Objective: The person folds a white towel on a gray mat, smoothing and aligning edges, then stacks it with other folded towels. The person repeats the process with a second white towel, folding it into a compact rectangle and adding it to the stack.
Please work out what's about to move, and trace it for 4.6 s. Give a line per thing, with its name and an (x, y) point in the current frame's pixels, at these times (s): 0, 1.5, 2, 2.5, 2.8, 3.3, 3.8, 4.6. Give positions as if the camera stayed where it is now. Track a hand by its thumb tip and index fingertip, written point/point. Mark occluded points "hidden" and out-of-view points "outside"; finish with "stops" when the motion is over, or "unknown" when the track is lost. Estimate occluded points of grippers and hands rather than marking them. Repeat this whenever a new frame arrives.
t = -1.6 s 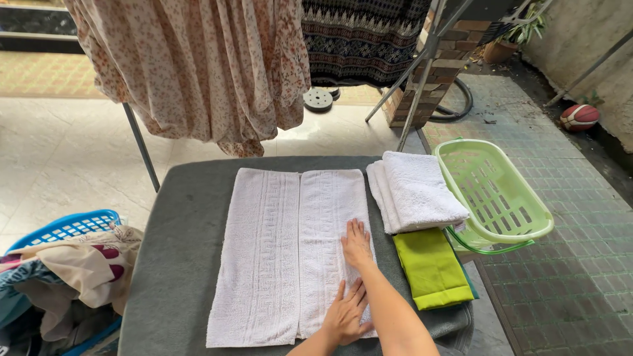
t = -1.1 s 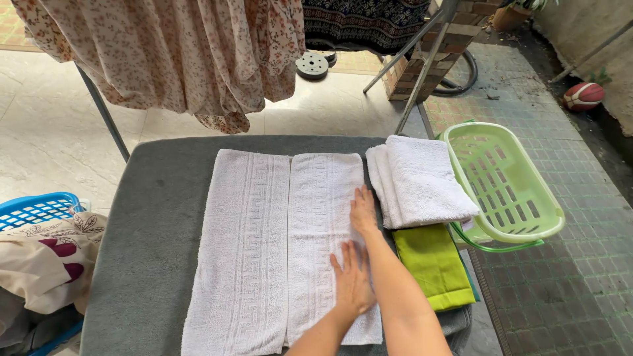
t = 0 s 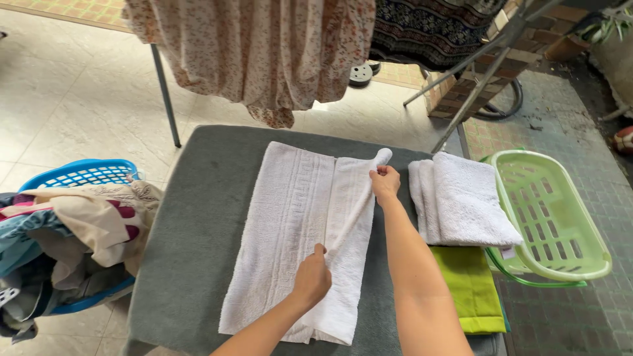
white towel: (307, 242) (282, 237) (281, 234) (279, 237) (282, 239) (282, 239) (289, 249) (285, 245)
left hand: (320, 267)/(322, 253) (288, 241)/(275, 214) (291, 243)/(275, 210) (286, 242)/(276, 213) (277, 253)/(272, 224) (265, 291)/(256, 260) (254, 305)/(234, 284) (250, 314)/(232, 288)
right hand: (371, 172)/(377, 170) (268, 185)/(267, 169) (258, 172)/(263, 154) (283, 205)/(290, 188) (283, 240)/(293, 219) (273, 285)/(286, 260) (278, 312)/(289, 285) (277, 316)/(286, 289)

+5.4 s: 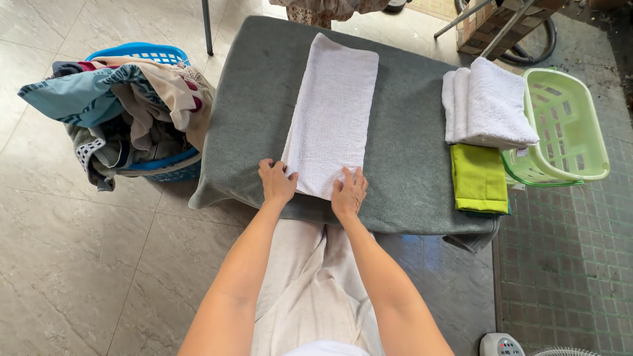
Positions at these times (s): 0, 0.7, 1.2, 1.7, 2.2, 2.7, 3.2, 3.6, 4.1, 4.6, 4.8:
left hand: (294, 173)/(284, 168) (297, 169)/(294, 151) (321, 147)/(321, 127) (323, 122)/(321, 103) (329, 95)/(326, 76) (333, 76)/(327, 54) (331, 76)/(326, 55) (328, 108)/(325, 89) (325, 140)/(323, 119) (325, 161)/(321, 137) (325, 171)/(321, 147)
right hand: (336, 183)/(345, 168) (345, 183)/(358, 160) (326, 150)/(334, 132) (328, 124)/(339, 109) (334, 97)/(345, 83) (337, 73)/(350, 61) (336, 77)/(347, 63) (332, 108)/(343, 94) (330, 139)/(341, 122) (329, 155)/(342, 138) (328, 165)/(341, 147)

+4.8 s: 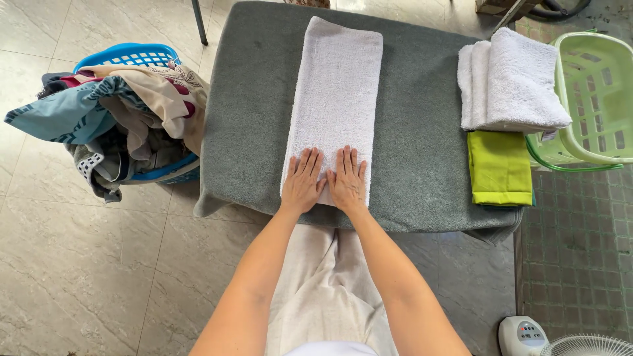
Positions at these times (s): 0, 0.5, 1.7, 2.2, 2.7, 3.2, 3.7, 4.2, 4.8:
white towel: (334, 112) (334, 112) (330, 115) (331, 124) stops
left hand: (326, 179)/(320, 152) (325, 198)/(318, 171) (299, 190)/(307, 184) (322, 205)/(320, 189) (332, 181)/(325, 156) (328, 147)/(320, 123) (327, 117)/(317, 94) (326, 111)/(317, 90) (325, 137)/(317, 112)
right hand: (329, 171)/(342, 150) (329, 192)/(342, 170) (351, 214)/(346, 193) (358, 215)/(360, 203) (336, 181)/(345, 159) (334, 148)/(345, 127) (332, 115)/(344, 95) (330, 108)/(343, 89) (332, 138)/(344, 118)

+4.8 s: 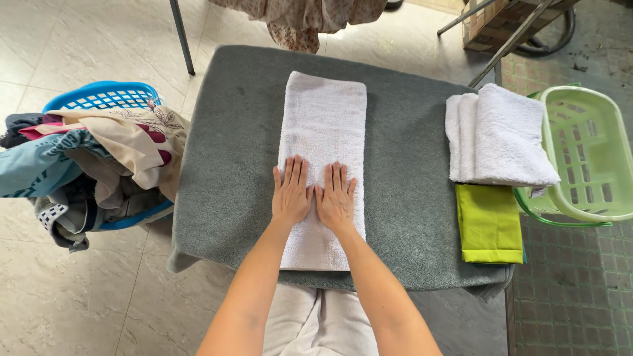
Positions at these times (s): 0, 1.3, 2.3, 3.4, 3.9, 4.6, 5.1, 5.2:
left hand: (311, 186)/(302, 161) (308, 243)/(305, 216) (315, 135)/(303, 109) (310, 101)/(297, 79) (307, 145)/(296, 122) (315, 211)/(305, 185) (313, 237)/(309, 210) (312, 242)/(308, 214)
right hand: (318, 188)/(331, 166) (315, 237)/(325, 213) (321, 135)/(333, 115) (322, 106)/(337, 89) (326, 150)/(341, 131) (321, 211)/(335, 187) (319, 235)/(326, 210) (318, 238)/(325, 213)

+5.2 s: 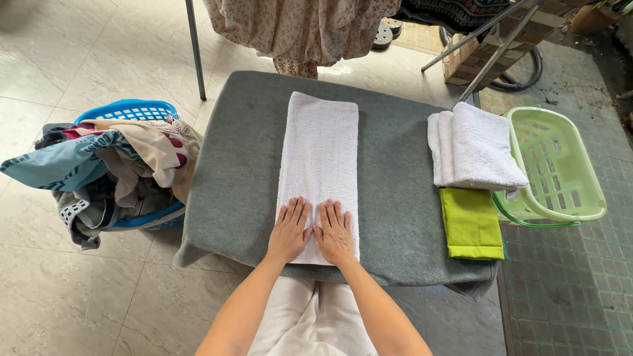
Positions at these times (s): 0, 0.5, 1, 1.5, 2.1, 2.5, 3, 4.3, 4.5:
left hand: (310, 228)/(307, 202) (285, 218)/(280, 204) (309, 242)/(307, 218) (309, 248)/(307, 223) (314, 215)/(307, 192) (317, 199)/(310, 178) (320, 175)/(313, 155) (322, 153)/(315, 134) (323, 153)/(314, 134)
right hand: (316, 226)/(322, 204) (313, 237)/(319, 214) (311, 248)/(319, 222) (314, 252)/(319, 227) (319, 218)/(330, 198) (323, 198)/(334, 180) (325, 174)/(338, 158) (327, 152)/(338, 137) (327, 152)/(338, 137)

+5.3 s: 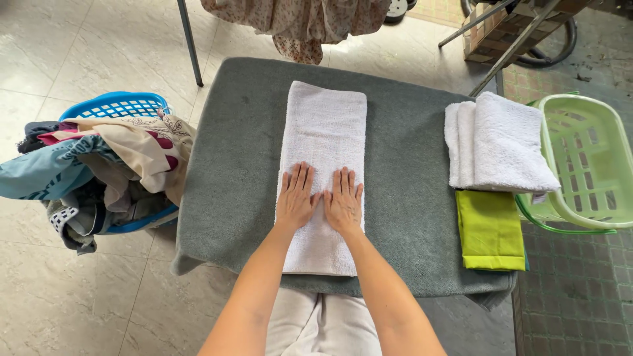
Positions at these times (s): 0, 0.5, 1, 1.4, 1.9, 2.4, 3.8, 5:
left hand: (319, 193)/(309, 167) (314, 225)/(305, 199) (312, 245)/(308, 219) (311, 249)/(310, 221) (310, 244)/(308, 217) (314, 218)/(309, 192) (314, 209)/(309, 184) (316, 165)/(308, 142)
right hand: (326, 192)/(339, 171) (320, 223)/(335, 201) (318, 242)/(328, 218) (318, 244)/(324, 220) (318, 241)/(325, 217) (320, 217)/(331, 195) (321, 207)/(331, 186) (323, 166)/(334, 147)

